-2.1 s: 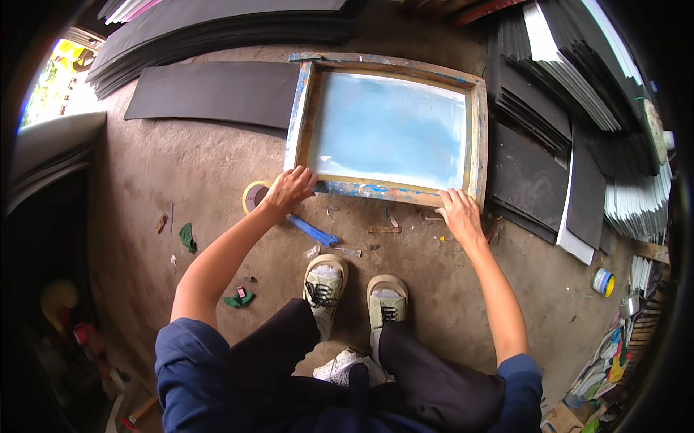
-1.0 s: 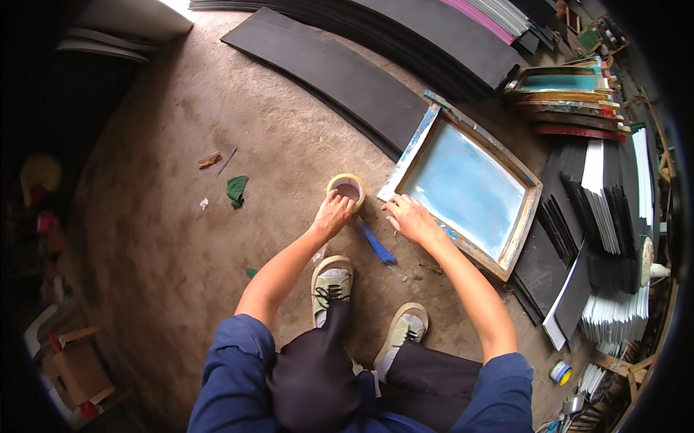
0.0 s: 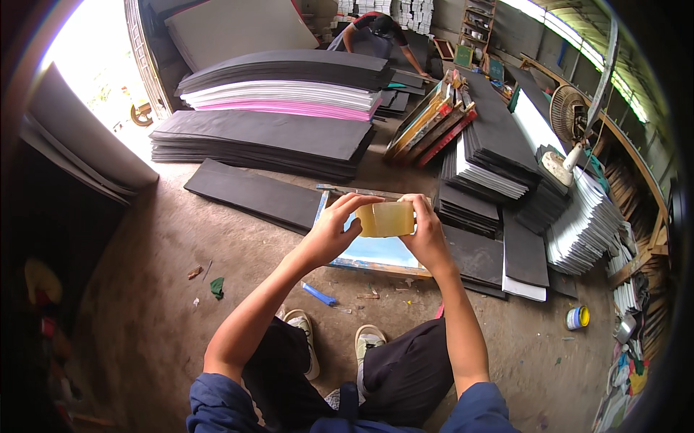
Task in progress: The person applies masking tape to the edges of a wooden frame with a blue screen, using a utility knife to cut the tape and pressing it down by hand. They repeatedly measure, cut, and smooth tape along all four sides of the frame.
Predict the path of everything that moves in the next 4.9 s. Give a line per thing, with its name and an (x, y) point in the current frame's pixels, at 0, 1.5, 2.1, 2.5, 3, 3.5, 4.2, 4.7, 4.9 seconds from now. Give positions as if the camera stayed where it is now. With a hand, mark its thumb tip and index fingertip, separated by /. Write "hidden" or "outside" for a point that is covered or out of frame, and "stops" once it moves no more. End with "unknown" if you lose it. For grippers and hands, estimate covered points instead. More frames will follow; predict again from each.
roll of yellowish clear tape: (386, 219) (352, 238) (378, 233) (384, 241) (400, 259) (355, 246) (351, 248) (340, 257) (321, 253)
strip of clear tape: hidden hidden hidden hidden (427, 235) (402, 231) (411, 230) (408, 235) (392, 236)
left hand: (361, 220)/(379, 197) (356, 221)/(352, 221) (377, 242)/(368, 225) (386, 243)/(374, 237) (397, 264)/(385, 254) (365, 242)/(346, 244) (357, 253)/(343, 244) (343, 257)/(331, 246) (333, 251)/(317, 244)
right hand: (395, 225)/(405, 203) (368, 235)/(370, 219) (385, 222)/(390, 218) (397, 225)/(400, 224) (435, 220)/(439, 220) (431, 209)/(436, 209) (454, 210)/(458, 211) stops

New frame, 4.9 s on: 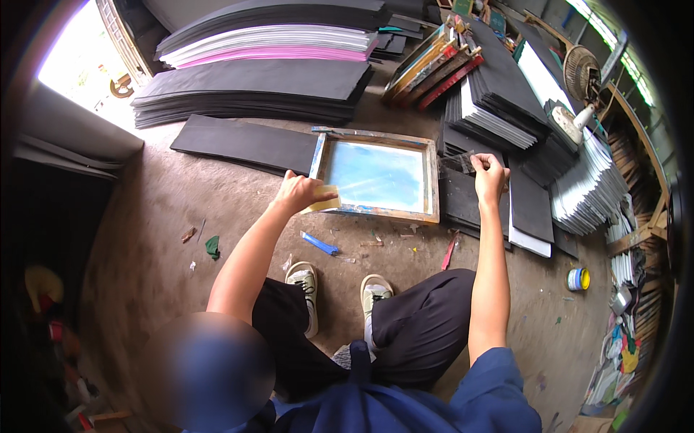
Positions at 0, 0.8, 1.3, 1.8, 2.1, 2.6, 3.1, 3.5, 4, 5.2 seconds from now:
roll of yellowish clear tape: (322, 199) (310, 198) (300, 202) (306, 193) (306, 194) (309, 193) (307, 190) (308, 190) (295, 207) (301, 212)
strip of clear tape: (401, 179) (395, 195) (373, 218) (374, 215) (373, 214) (374, 215) (373, 214) (374, 217) (366, 223) hidden
left hand: (336, 196)/(318, 190) (311, 184)/(304, 189) (308, 193)/(296, 193) (315, 187)/(302, 186) (313, 186)/(300, 186) (317, 186)/(303, 186) (313, 181)/(299, 185) (311, 180)/(301, 184) (304, 198)/(291, 198) (315, 209)/(299, 206)
right hand: (471, 158)/(474, 160) (470, 189)/(472, 190) (433, 226)/(437, 231) (432, 224)/(435, 229) (431, 222)/(436, 228) (435, 224)/(442, 233) (433, 223)/(442, 230) (434, 223)/(436, 242) (436, 223)/(438, 243) (333, 247)/(338, 242)

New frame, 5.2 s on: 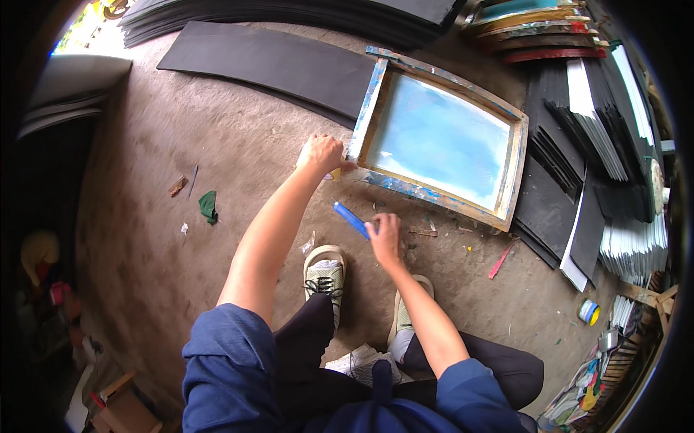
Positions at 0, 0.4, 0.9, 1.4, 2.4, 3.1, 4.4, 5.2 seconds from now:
roll of yellowish clear tape: (334, 171) (334, 172) (336, 172) (334, 174) (329, 173) (314, 178) stops
blue utility knife: (352, 220) (349, 215) (369, 184) (356, 181) (370, 152) (352, 207) (377, 223) (377, 223)
left hand: (355, 170)/(332, 161) (358, 172)/(334, 160) (354, 169)/(337, 159) (353, 170)/(336, 159) (345, 166)/(337, 161) (321, 203)/(321, 185) (458, 231)/(469, 217) (482, 232)/(489, 224)
right hand: (371, 224)/(380, 218) (353, 226)/(359, 213) (361, 190)/(362, 197) (352, 186)/(352, 198) (362, 171)/(381, 163) (357, 218)/(364, 207) (483, 233)/(478, 232) (487, 228)/(481, 230)

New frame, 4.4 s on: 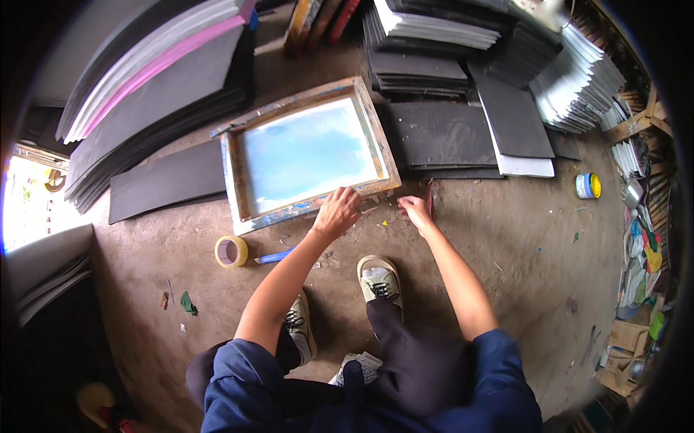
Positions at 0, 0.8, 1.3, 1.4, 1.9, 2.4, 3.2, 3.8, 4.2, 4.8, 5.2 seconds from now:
strip of clear tape: (380, 202) (391, 195) (400, 201) (396, 201) (393, 188) (392, 189) (401, 188) hidden hidden (340, 231) (307, 242)
left hand: (358, 216)/(358, 199) (385, 201)/(384, 191) (388, 196)/(387, 188) (385, 198)/(384, 189) (387, 191)/(381, 187) (387, 190)/(382, 186) (386, 199)/(386, 192) (382, 208)/(384, 196) (328, 233)/(333, 219) (317, 230)/(332, 227) (294, 244)/(299, 237)
right hand: (399, 199)/(397, 201) (396, 193)/(393, 198) (405, 201)/(401, 205) (406, 205)/(403, 207) (398, 195)/(402, 189) (395, 194)/(399, 191) (411, 188)/(411, 191) (405, 228)/(412, 221) (409, 227)/(411, 217) (355, 219)/(356, 213) (320, 239)/(316, 238)

